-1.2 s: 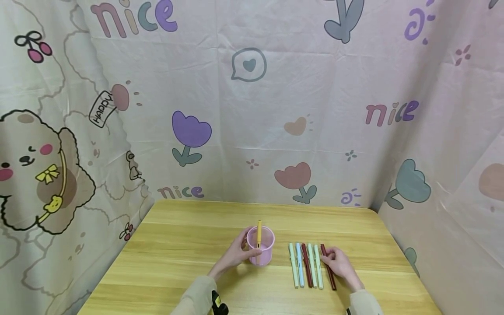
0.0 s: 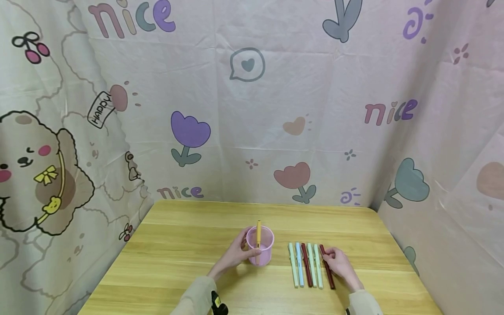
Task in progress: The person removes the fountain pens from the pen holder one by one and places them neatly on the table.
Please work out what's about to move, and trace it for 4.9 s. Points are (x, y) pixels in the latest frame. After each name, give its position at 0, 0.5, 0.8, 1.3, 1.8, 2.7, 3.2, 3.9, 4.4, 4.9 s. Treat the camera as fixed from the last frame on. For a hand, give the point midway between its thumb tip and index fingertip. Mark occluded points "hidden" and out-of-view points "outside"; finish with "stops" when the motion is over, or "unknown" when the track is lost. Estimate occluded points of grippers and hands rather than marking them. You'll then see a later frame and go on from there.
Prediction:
right hand: (322, 257) (321, 258) (320, 257) (319, 257) (319, 256) (315, 249) (308, 245) (284, 237) (267, 232) (256, 227)

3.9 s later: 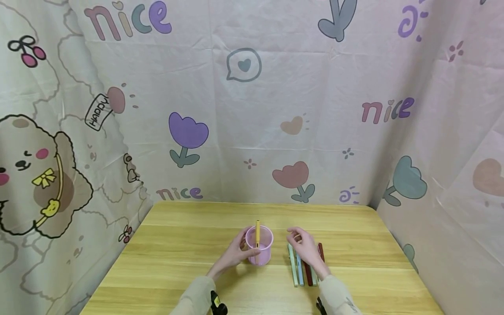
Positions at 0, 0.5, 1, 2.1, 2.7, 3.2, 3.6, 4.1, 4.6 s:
yellow fountain pen: (257, 238) (257, 238) (257, 238) (259, 239) (264, 232) (275, 220) (283, 218) (295, 221) (310, 231)
right hand: (282, 237) (265, 232) (255, 227) (254, 237) (264, 228) (278, 217) (285, 213) (297, 213) (308, 221)

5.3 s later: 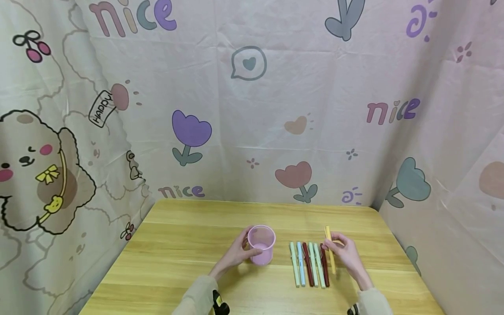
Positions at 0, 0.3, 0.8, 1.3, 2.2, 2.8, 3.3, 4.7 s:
yellow fountain pen: (331, 249) (333, 255) (335, 261) (335, 266) stops
right hand: (324, 242) (326, 246) (328, 253) (327, 260) stops

